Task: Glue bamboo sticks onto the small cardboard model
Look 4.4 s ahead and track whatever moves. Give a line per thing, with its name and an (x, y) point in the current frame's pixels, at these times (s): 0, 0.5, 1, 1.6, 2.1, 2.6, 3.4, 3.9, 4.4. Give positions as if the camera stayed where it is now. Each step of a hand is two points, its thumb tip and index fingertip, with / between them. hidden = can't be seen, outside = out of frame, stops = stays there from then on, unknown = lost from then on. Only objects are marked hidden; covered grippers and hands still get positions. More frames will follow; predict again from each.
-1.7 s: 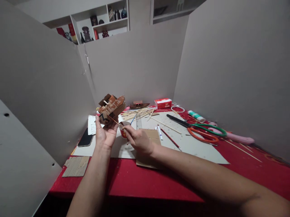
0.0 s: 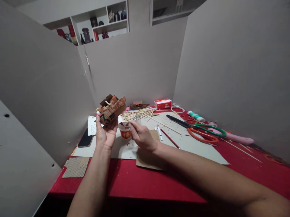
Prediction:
small cardboard boat model: (111, 111) (112, 111) (110, 111) (110, 110) (100, 109) (107, 104) (118, 116) (117, 116) (119, 119)
bamboo stick with stained tip: (126, 120) (125, 123) (129, 120) (130, 115) (134, 105) (142, 102) (158, 98) (155, 97) (148, 102)
left hand: (98, 115)/(107, 115) (98, 116)/(107, 115) (96, 116)/(106, 115) (96, 117)/(107, 116) (87, 117)/(98, 115) (91, 112)/(99, 110) (100, 112)/(105, 108) (98, 113)/(105, 108) (100, 113)/(107, 108)
right hand: (128, 127)/(124, 127) (125, 130)/(122, 130) (130, 125)/(126, 124) (131, 123)/(126, 120) (137, 116)/(133, 108) (142, 104)/(143, 100) (153, 95)/(149, 97) (152, 95)/(150, 96) (147, 101)/(146, 101)

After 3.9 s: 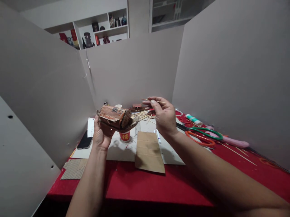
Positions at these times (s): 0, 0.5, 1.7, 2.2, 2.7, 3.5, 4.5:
small cardboard boat model: (116, 119) (119, 121) (117, 120) (121, 114) (130, 107) (131, 109) (104, 104)
bamboo stick with stained tip: (153, 101) (146, 106) (136, 110) (142, 103) (155, 95) (156, 96) (134, 112)
left hand: (98, 115)/(105, 111) (100, 115)/(107, 111) (105, 117)/(114, 115) (103, 117)/(113, 117) (110, 118)/(112, 116) (127, 126)/(114, 112) (109, 118)/(97, 113)
right hand: (150, 99)/(148, 100) (145, 104)/(144, 105) (131, 124)/(129, 114) (137, 116)/(137, 105) (150, 101)/(151, 93) (149, 102)/(148, 94) (139, 106)/(135, 110)

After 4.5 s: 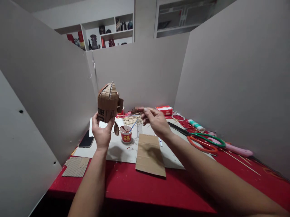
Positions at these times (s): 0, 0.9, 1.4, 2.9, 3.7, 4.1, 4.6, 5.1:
small cardboard boat model: (109, 104) (106, 104) (108, 105) (117, 109) stops
bamboo stick with stained tip: (138, 113) (126, 127) (134, 124) (138, 99) (139, 100) (137, 102) (133, 105) (139, 100)
left hand: (113, 118)/(102, 112) (111, 118)/(101, 113) (112, 118)/(102, 113) (118, 122)/(109, 115) stops
right hand: (144, 108)/(139, 111) (127, 127)/(126, 130) (135, 118)/(137, 121) (147, 97)/(145, 100) (148, 102)/(145, 101) (146, 103)/(143, 103) (144, 105)/(140, 104) (148, 103)/(144, 102)

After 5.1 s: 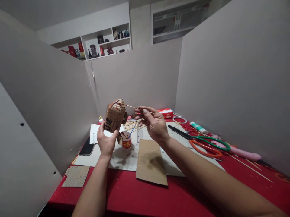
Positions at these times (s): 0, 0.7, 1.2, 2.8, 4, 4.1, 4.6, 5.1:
small cardboard boat model: (116, 116) (116, 116) (116, 116) (116, 116) (103, 112) stops
bamboo stick with stained tip: (134, 107) (137, 107) (130, 114) (136, 108) (142, 111) (138, 120) (126, 131) (128, 133)
right hand: (143, 110)/(139, 109) (144, 109)/(141, 108) (138, 119)/(134, 114) (143, 110)/(139, 109) (150, 107)/(147, 111) (140, 114)/(140, 119) (125, 131)/(127, 135) (127, 126)/(129, 133)

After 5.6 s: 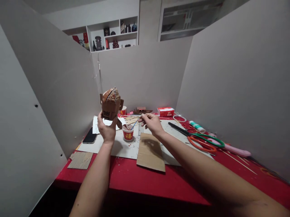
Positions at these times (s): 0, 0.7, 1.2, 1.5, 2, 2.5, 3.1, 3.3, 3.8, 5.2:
small cardboard boat model: (111, 104) (118, 107) (119, 107) (119, 107) (119, 107) (118, 106) (121, 104) (122, 104) stops
bamboo stick with stained tip: (138, 119) (137, 94) (137, 99) (138, 97) (137, 98) (135, 100) (141, 91) (141, 94) (142, 92) (143, 96)
left hand: (116, 116)/(103, 111) (121, 118)/(112, 113) (121, 118)/(111, 113) (121, 119)/(111, 113) (121, 118)/(111, 112) (121, 118)/(111, 112) (124, 117)/(114, 112) (124, 118)/(115, 112) (124, 118)/(116, 112) (125, 119)/(119, 113)
right hand: (139, 113)/(141, 118) (146, 94)/(145, 97) (145, 95)/(144, 99) (147, 94)/(146, 97) (145, 95)/(143, 99) (144, 98)/(141, 100) (152, 92)/(150, 94) (151, 93)/(149, 96) (153, 90)/(150, 95) (152, 92)/(149, 98)

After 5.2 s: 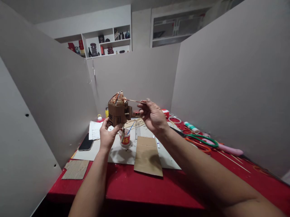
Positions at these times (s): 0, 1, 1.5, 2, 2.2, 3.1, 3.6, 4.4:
small cardboard boat model: (118, 109) (105, 107) (102, 107) (103, 108) (103, 108) (108, 111) (114, 111) (115, 111)
bamboo stick with stained tip: (136, 101) (139, 105) (128, 127) (127, 127) (130, 128) (137, 118) (128, 103) (129, 102)
left hand: (121, 124)/(114, 118) (110, 120)/(104, 117) (109, 119)/(102, 117) unknown
right hand: (145, 97)/(142, 103) (149, 101)/(148, 106) (126, 124)/(130, 130) (126, 124)/(130, 130) (130, 120)/(133, 126) (143, 115)/(142, 118) (137, 101)/(136, 103) (140, 100)/(138, 102)

